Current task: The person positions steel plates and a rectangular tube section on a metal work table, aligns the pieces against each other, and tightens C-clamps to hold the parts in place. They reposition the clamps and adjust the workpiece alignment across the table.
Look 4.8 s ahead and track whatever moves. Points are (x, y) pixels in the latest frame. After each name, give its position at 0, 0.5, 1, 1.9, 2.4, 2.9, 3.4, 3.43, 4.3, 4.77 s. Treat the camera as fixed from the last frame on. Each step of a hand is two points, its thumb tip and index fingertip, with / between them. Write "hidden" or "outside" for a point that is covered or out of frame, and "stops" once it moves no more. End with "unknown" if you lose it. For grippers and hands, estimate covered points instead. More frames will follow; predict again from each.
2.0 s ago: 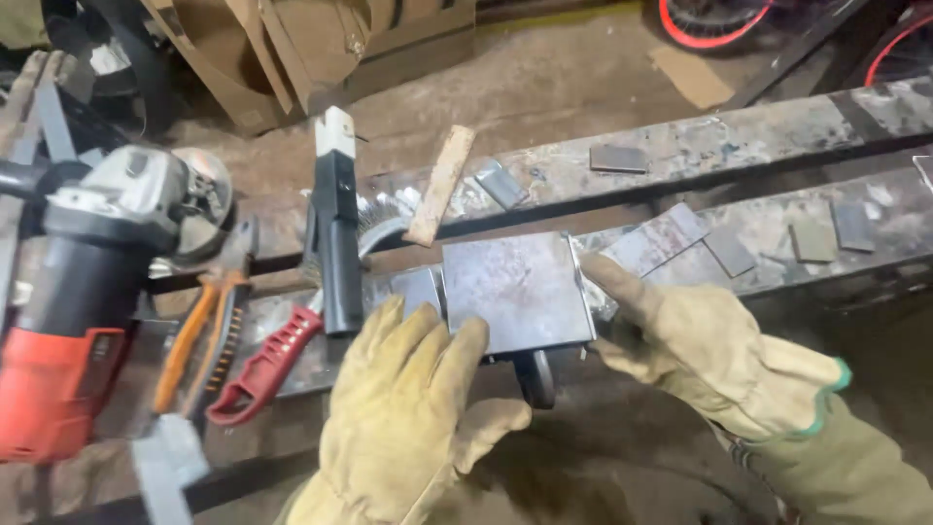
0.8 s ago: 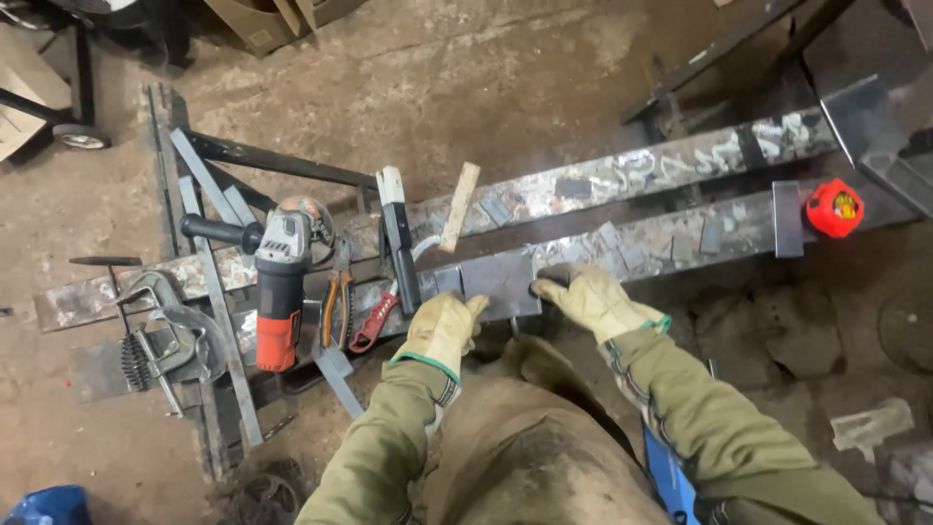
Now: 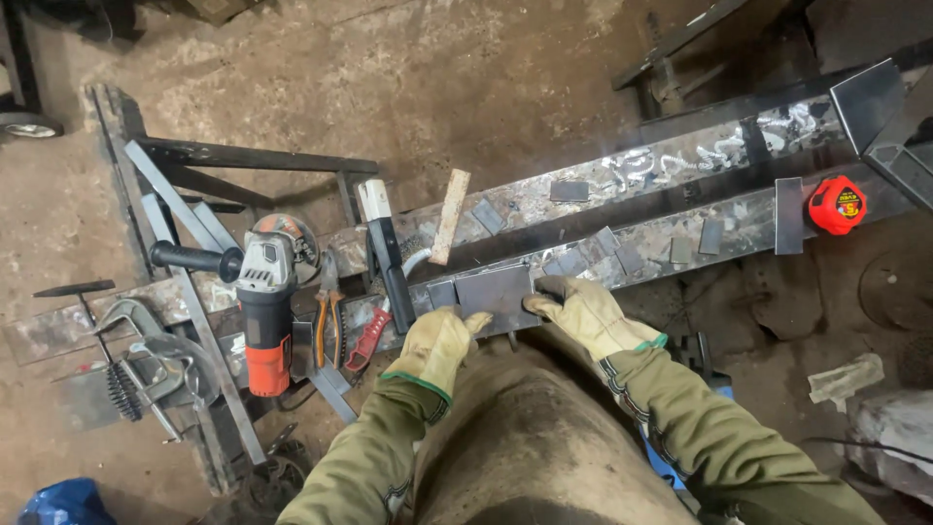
L-shaped steel plate: (496, 299) (497, 294) (499, 296) (508, 297) (526, 340) (525, 437) outside outside outside outside
left hand: (479, 320)/(459, 319) (470, 337)/(459, 323) (476, 339)/(464, 320) (468, 325)/(479, 319) (462, 357)/(483, 324) (510, 484)/(504, 438) outside outside outside outside
right hand: (539, 299)/(544, 282) (533, 290)/(531, 283) (537, 293)/(541, 284) (553, 300)/(553, 287) (577, 362)/(581, 292) (568, 445)/(566, 374) outside/(555, 497) outside/(555, 505) (599, 479)/(572, 458) (606, 455)/(586, 435)

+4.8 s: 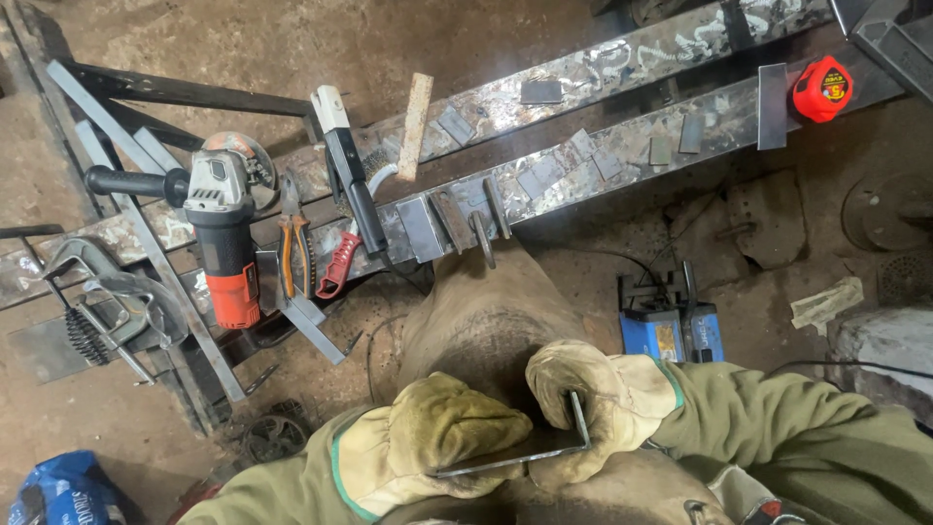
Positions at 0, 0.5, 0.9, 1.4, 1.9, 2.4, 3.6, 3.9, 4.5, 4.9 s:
L-shaped steel plate: (522, 452) (524, 450) (526, 450) (530, 435) (488, 338) (475, 311) (478, 216) (472, 218) stops
left hand: (504, 470)/(518, 424) (518, 466)/(521, 419) (517, 469)/(526, 422) (497, 438)/(517, 396) (474, 368)/(470, 336) (459, 337)/(456, 294) (456, 227)/(442, 250) (449, 234)/(448, 233) (441, 230)/(424, 244) (442, 229)/(427, 245)
right hand: (591, 352)/(572, 339) (594, 371)/(575, 351) (582, 431)/(556, 389) (583, 459)/(556, 393) (529, 333)/(510, 272) (536, 322)/(517, 259) (515, 213)/(515, 205) (510, 212)/(511, 201) (504, 213)/(509, 202) (500, 217)/(509, 206)

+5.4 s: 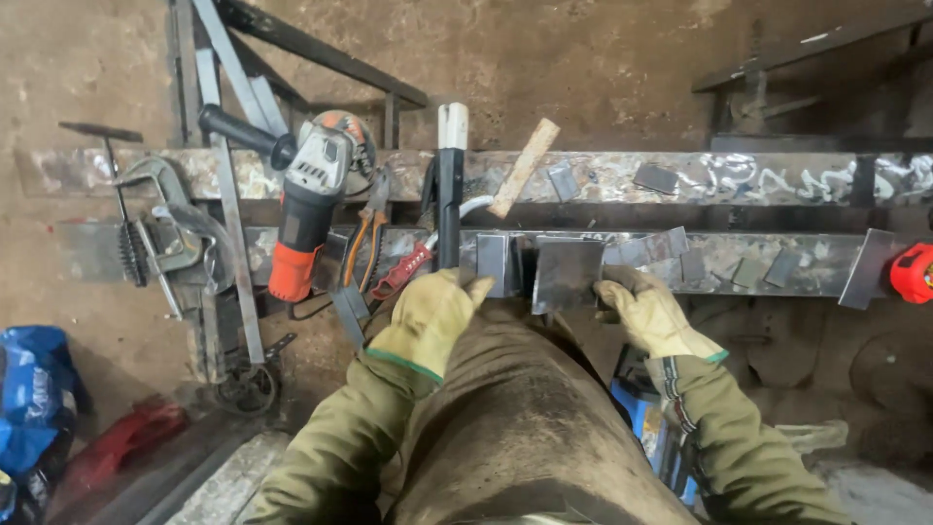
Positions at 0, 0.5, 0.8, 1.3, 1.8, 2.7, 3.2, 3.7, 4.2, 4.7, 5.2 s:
L-shaped steel plate: (567, 274) (577, 276) (577, 277) (582, 277) (582, 281) (584, 281) (595, 281) (578, 278) (547, 273) (551, 271) (559, 268)
left hand: (493, 285)/(475, 292) (512, 323)/(501, 229) (508, 315)/(504, 231) (499, 262)/(504, 229) (504, 307)/(503, 232) (514, 306)/(506, 232) (504, 312)/(506, 242) (474, 318)/(455, 264) (505, 336)/(483, 305) (507, 312)/(521, 236) (517, 295)/(530, 239)
right hand: (611, 286)/(603, 277) (613, 283)/(604, 278) (617, 285)/(606, 277) (617, 283)/(605, 276) (619, 286)/(608, 278) (617, 285)/(607, 280) (619, 282)/(608, 277) (618, 285)/(610, 277) (583, 287)/(591, 284) (582, 284)/(591, 276) (587, 316)/(597, 274)

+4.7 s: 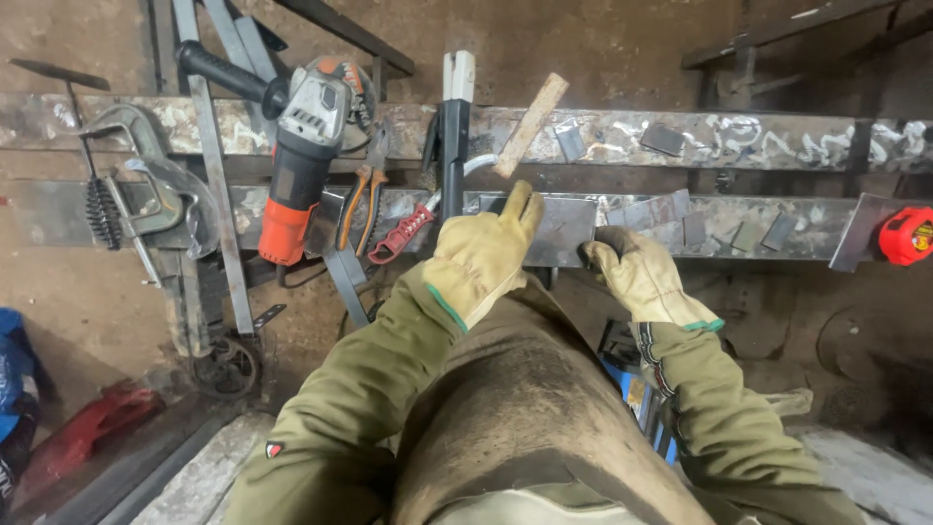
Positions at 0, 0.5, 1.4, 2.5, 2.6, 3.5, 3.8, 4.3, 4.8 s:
L-shaped steel plate: (560, 232) (567, 229) (506, 238) (515, 236) stops
small rectangular steel plate: (485, 227) (485, 227) (485, 227) (480, 238) (470, 241) (491, 224) stops
left hand: (515, 273)/(531, 192) (525, 256)/(539, 197) (480, 286)/(483, 277) (482, 278)/(479, 283) (474, 290)/(472, 286) (501, 281)/(486, 255) (507, 256)/(489, 248) (503, 243)/(479, 249) (466, 224)/(485, 213)
right hand: (591, 245)/(597, 239) (594, 279)/(604, 237) (491, 206)/(484, 193) (534, 232)/(518, 209) (532, 233)/(518, 207) (512, 285)/(516, 198) (521, 282)/(517, 197) (523, 280)/(520, 194) (522, 285)/(530, 194)

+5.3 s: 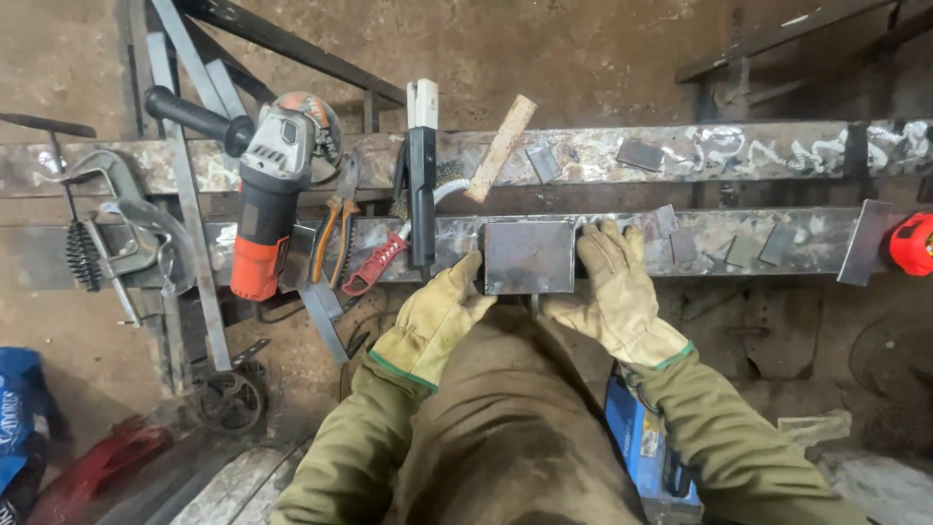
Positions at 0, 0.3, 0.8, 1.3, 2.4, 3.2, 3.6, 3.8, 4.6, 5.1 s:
L-shaped steel plate: (529, 258) (535, 253) (548, 237) (572, 208) (566, 233) (519, 258) hidden hidden hidden (563, 268)
small rectangular steel plate: (483, 255) (485, 252) (496, 243) (517, 231) (513, 285) (485, 301) hidden hidden hidden (515, 317)
left hand: (485, 302)/(476, 253) (500, 310)/(475, 245) (507, 287)/(477, 232) (536, 272)/(506, 230) (523, 316)/(511, 290) (516, 326)/(494, 300) (520, 353)/(508, 333) (523, 351)/(510, 339) (519, 341)/(499, 327) (514, 347)/(494, 327)
right hand: (546, 310)/(588, 237) (551, 305)/(586, 233) (610, 241)/(631, 219) (692, 207)/(678, 179) (695, 203)/(679, 184) (671, 265)/(653, 252) (659, 265)/(638, 257) (655, 262)/(635, 256) (693, 233)/(669, 235) (681, 227)/(657, 234)

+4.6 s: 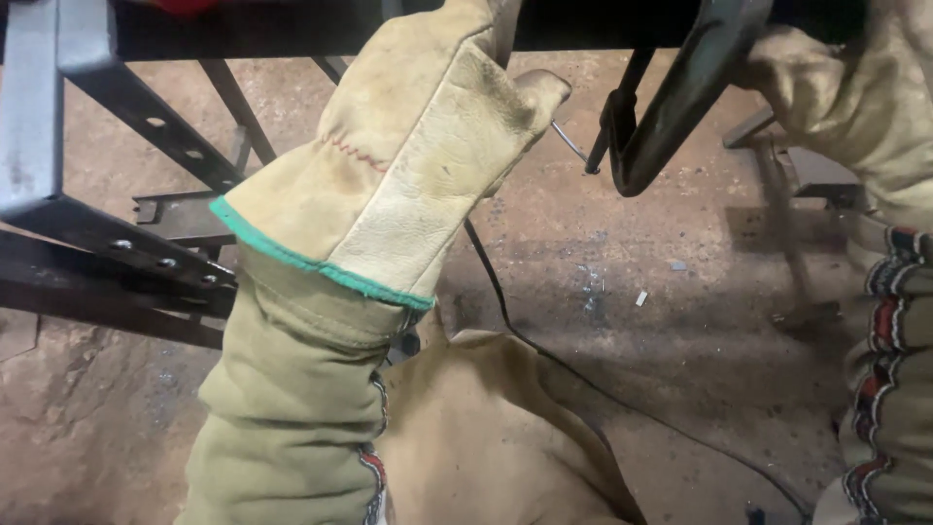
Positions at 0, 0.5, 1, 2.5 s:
left hand: (544, 85)/(503, 30) (528, 78)/outside (517, 62)/outside (495, 76)/outside
right hand: outside/(929, 40) outside outside outside

